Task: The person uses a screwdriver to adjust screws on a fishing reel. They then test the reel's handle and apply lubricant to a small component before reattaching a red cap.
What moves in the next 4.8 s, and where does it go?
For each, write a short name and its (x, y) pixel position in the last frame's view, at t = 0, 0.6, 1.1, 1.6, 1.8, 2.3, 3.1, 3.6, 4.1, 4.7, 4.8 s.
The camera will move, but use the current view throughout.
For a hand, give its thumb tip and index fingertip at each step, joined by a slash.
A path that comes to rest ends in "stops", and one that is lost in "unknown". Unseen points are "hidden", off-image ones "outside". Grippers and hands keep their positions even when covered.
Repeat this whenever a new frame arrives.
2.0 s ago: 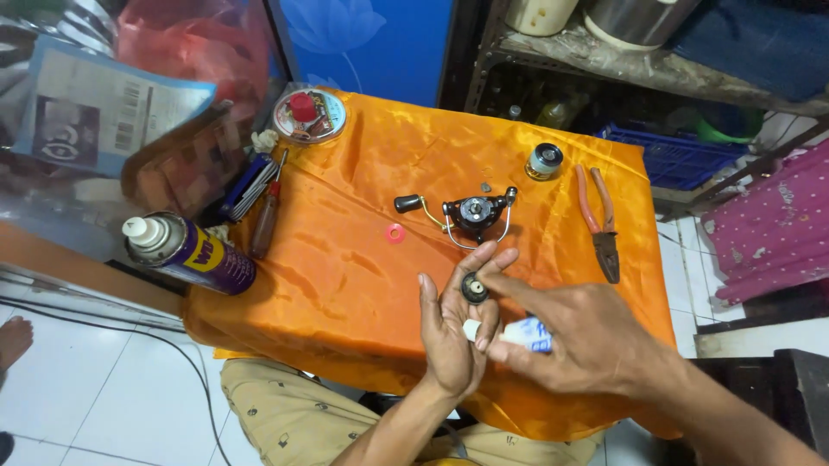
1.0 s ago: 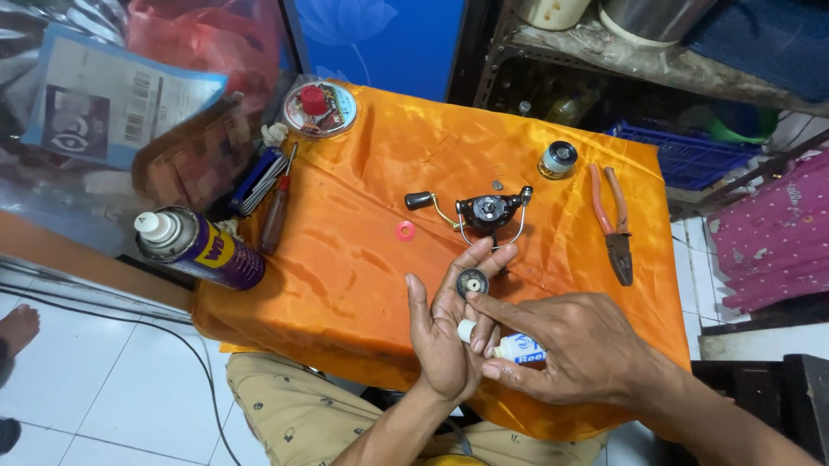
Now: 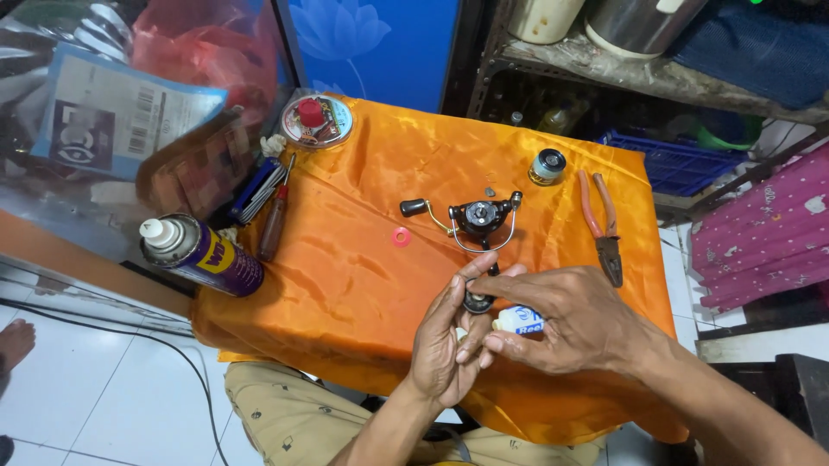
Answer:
round black reel knob: (478, 298) (472, 293) (453, 283) (476, 282) (486, 283) (486, 279) (447, 279) (400, 228) (379, 138) (397, 152) (401, 155)
white and blue grease tube: (521, 322) (529, 334) (539, 355) (505, 345) (504, 344) (500, 346) (666, 277) (658, 196) (623, 193) (602, 192) (595, 177)
small white tube cap: (461, 334) (457, 332) (455, 330) (473, 327) (478, 326) (480, 332) (686, 243) (677, 163) (637, 165) (604, 168) (594, 172)
left hand: (459, 278)/(496, 257) (448, 276)/(490, 264) (431, 272)/(465, 247) (452, 270)/(481, 242) (466, 270)/(492, 241) (466, 265)/(490, 242) (424, 264)/(458, 244) (379, 211)/(412, 191) (358, 119)/(384, 105) (379, 134)/(405, 124) (385, 137)/(413, 126)
right hand: (493, 338)/(473, 284) (496, 352)/(483, 282) (511, 367)/(517, 314) (487, 355)/(494, 311) (489, 352)/(493, 318) (486, 354)/(473, 308) (714, 247)/(669, 222) (685, 160)/(667, 155) (657, 158)/(631, 154) (614, 166)/(614, 156) (595, 176)/(608, 157)

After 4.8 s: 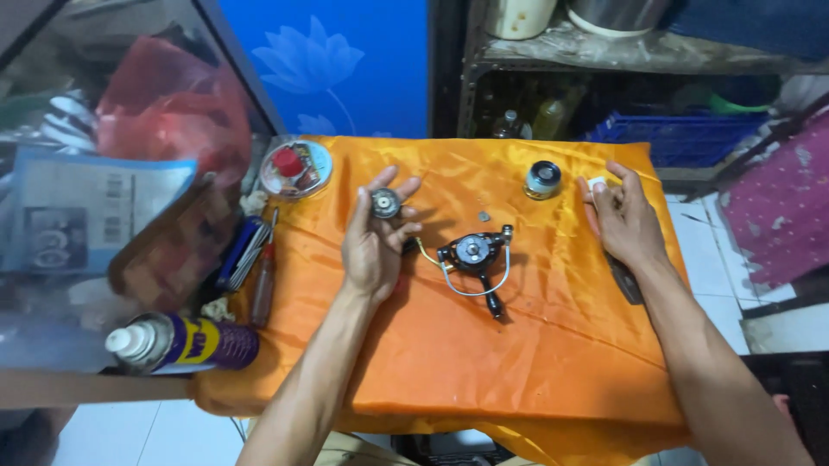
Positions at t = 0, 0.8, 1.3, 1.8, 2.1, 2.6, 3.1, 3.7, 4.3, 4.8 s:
round black reel knob: (383, 203) (395, 213) (396, 216) (397, 209) (398, 204) (373, 221) (307, 283) (336, 310) (341, 306) (381, 309)
white and blue grease tube: (597, 189) (603, 219) stops
red ring cap: (400, 282) hidden hidden hidden hidden hidden hidden hidden hidden (354, 331)
left hand: (362, 190)/(392, 170) (372, 197)/(415, 180) (374, 197)/(411, 178) (378, 209)/(406, 170) (387, 212)/(394, 169) (352, 234)/(370, 189) (287, 297)/(302, 255) (319, 323)/(330, 282) (325, 321)/(335, 283) (359, 321)/(369, 285)
right hand: (598, 188)/(609, 164) (457, 276)/(462, 223) (397, 260)/(392, 210) (404, 251)/(394, 203) (403, 259)/(391, 202) (396, 298)/(367, 249) (416, 300)/(372, 265) (402, 298)/(378, 266) (396, 307)/(364, 257) (367, 335)/(350, 280)

